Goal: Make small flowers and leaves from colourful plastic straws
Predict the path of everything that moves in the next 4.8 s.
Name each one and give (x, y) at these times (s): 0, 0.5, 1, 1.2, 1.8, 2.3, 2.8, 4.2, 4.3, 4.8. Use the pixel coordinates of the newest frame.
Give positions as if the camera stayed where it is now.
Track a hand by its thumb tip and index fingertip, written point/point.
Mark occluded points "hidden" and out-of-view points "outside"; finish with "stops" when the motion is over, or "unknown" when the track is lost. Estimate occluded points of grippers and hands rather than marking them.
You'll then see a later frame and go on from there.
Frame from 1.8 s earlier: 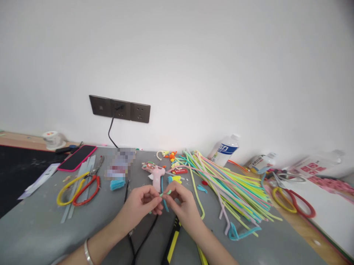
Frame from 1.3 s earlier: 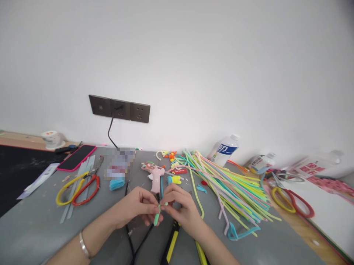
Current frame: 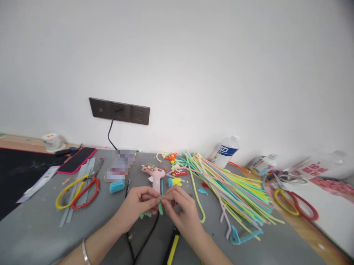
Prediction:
small folded green pipe cleaner piece: (160, 206) (161, 204) (160, 202) (159, 201) (159, 200) (160, 201) (160, 198) (150, 203) stops
left hand: (163, 199)/(161, 199) (163, 197)/(159, 197) (163, 196)/(159, 197) (162, 196)/(158, 195) (161, 200)/(160, 202) (158, 200)/(159, 204) (158, 198)/(161, 196) (147, 198)/(148, 201) (147, 198)/(149, 201) (144, 200)/(147, 203)
right hand: (164, 199)/(162, 204) (164, 199)/(162, 201) (164, 201)/(161, 206) (161, 205)/(159, 208) (166, 199)/(161, 201) (164, 200)/(163, 203) (166, 196)/(165, 201) (165, 198)/(160, 197) stops

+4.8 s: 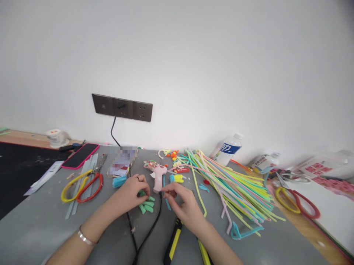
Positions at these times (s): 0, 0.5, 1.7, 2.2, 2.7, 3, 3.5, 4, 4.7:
small folded green pipe cleaner piece: (151, 199) (151, 199) (159, 195) (162, 191) (165, 192) (166, 192) (165, 194) (160, 194) (155, 202)
small folded green pipe cleaner piece: (148, 204) (148, 204) (157, 197) (161, 194) (160, 191) (160, 191) (159, 193) (159, 194) (154, 206)
left hand: (146, 195)/(149, 198) (147, 201)/(147, 197) (150, 197)/(153, 197) (161, 198)/(162, 190) (158, 193)/(160, 191) (159, 193)/(161, 191) (160, 195)/(163, 193) (163, 195)/(164, 196) (153, 203)/(150, 207)
right hand: (168, 193)/(162, 193) (168, 194)/(161, 193) (160, 199)/(159, 195) (166, 189)/(166, 190) (163, 196)/(166, 191) (164, 195)/(166, 191) (163, 197)/(166, 193) (163, 196)/(165, 196) (186, 173)/(182, 179)

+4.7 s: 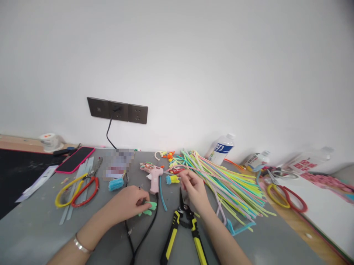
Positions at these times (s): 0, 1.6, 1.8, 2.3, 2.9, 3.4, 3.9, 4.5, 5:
yellow and blue pipe cleaner flower: (173, 180) (161, 190) (160, 192) (149, 173) (159, 190) (157, 189) (158, 189) (159, 190) (161, 189)
left hand: (150, 204)/(146, 208) (157, 197)/(158, 183) (157, 197)/(158, 188) (143, 176)/(142, 169) (157, 190)/(157, 185) (155, 194)/(156, 184) (155, 194)/(156, 184) (158, 197)/(158, 188) (156, 196)/(157, 183)
right hand: (181, 173)/(178, 179) (166, 193)/(164, 182) (164, 198)/(160, 185) (192, 169)/(192, 162) (191, 170)/(186, 168) (162, 193)/(160, 188) (162, 194)/(161, 185) (162, 196)/(161, 182) (164, 193)/(163, 185)

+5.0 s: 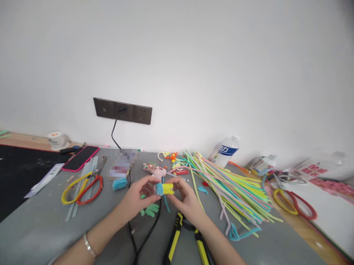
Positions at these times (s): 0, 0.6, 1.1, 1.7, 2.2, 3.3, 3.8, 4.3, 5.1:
yellow and blue pipe cleaner flower: (164, 189) (160, 188) (152, 178) (156, 185) (168, 212) (172, 209) stops
short blue pipe cleaner: (166, 202) (166, 202) (164, 193) (183, 174) (194, 167) (183, 168) (167, 179) stops
bent blue pipe cleaner: (203, 190) (203, 190) (203, 190) hidden hidden hidden (201, 188) (200, 180) (173, 187)
hooked yellow pipe cleaner: (197, 194) (197, 194) (197, 194) (197, 194) (197, 194) (197, 194) (197, 194) (201, 186) (186, 175)
left hand: (159, 197)/(160, 183) (157, 190)/(156, 182) (149, 176)/(150, 174) (154, 181)/(154, 181) (158, 212)/(169, 204) (160, 206)/(168, 201) (159, 205)/(167, 201) (159, 201)/(166, 201) (163, 197)/(164, 195)
right hand: (168, 193)/(166, 186) (169, 192)/(166, 184) (166, 206)/(172, 205) (187, 177)/(190, 178) (184, 175)/(182, 174) (181, 176)/(174, 187) (200, 183)/(202, 187) (198, 181)/(201, 183) (173, 183)/(174, 183)

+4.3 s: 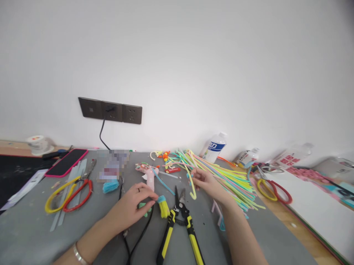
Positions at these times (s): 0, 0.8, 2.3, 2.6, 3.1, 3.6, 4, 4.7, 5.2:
bent blue pipe cleaner: (191, 177) (165, 185) (155, 189) (156, 186) (155, 189) (155, 190) (157, 192) (159, 188) (166, 195)
hooked yellow pipe cleaner: (191, 182) (175, 173) stops
left hand: (151, 201)/(158, 200) (155, 196)/(156, 194) (152, 186)/(151, 192) (149, 182)/(149, 187) (152, 185)/(148, 191) (152, 185)/(150, 192) (149, 183)/(150, 186) (150, 184)/(146, 187) (153, 186)/(150, 193)
right hand: (189, 177)/(192, 179) (165, 181)/(166, 182) (157, 187)/(159, 191) (162, 183)/(165, 191) (157, 191)/(158, 190) (158, 190)/(161, 190) (160, 189)/(162, 189) (166, 182)/(167, 180) (158, 189)/(158, 190)

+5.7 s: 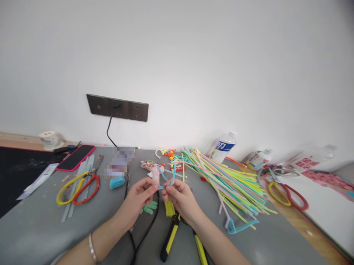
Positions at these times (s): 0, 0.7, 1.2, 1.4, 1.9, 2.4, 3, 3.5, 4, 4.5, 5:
bent blue pipe cleaner: (171, 181) (172, 183) (170, 185) (172, 185) (169, 187) (169, 188) (166, 194) (166, 188) (168, 189) (158, 186) (162, 181)
left hand: (160, 185)/(156, 191) (161, 188)/(162, 190) (162, 188)/(162, 197) (162, 189)/(163, 193) (165, 195)/(161, 205) (161, 189)/(158, 196) (162, 188)/(159, 198) (161, 189)/(160, 186) (164, 193)/(162, 192) (163, 190)/(162, 194) (162, 190)/(163, 194)
right hand: (166, 187)/(164, 187) (166, 188)/(165, 189) (168, 188)/(168, 191) (166, 190)/(167, 190) (167, 191)/(167, 194) (166, 191)/(167, 192) (164, 198)/(165, 198) (166, 188)/(166, 189) (167, 186)/(167, 186) (165, 189)/(167, 192) (166, 187)/(168, 191)

